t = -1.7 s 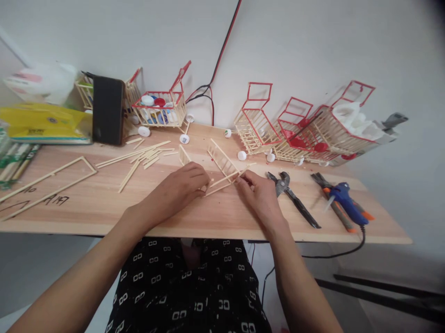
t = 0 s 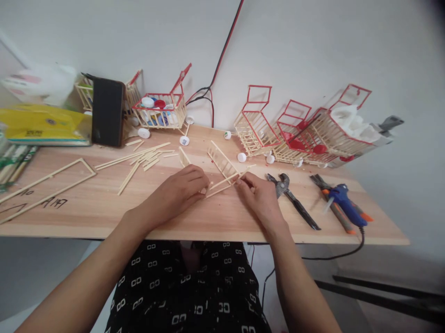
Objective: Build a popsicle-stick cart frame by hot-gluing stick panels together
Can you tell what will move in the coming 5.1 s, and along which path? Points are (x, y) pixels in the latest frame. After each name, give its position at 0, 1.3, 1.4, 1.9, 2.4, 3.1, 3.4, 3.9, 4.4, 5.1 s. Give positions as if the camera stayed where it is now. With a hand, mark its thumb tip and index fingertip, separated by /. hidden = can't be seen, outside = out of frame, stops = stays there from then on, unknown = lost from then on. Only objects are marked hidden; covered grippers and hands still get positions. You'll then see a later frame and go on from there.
left hand: (207, 192)/(206, 197) (206, 193)/(208, 195) (206, 194)/(208, 194) (206, 194)/(209, 194) (205, 192)/(210, 191) stops

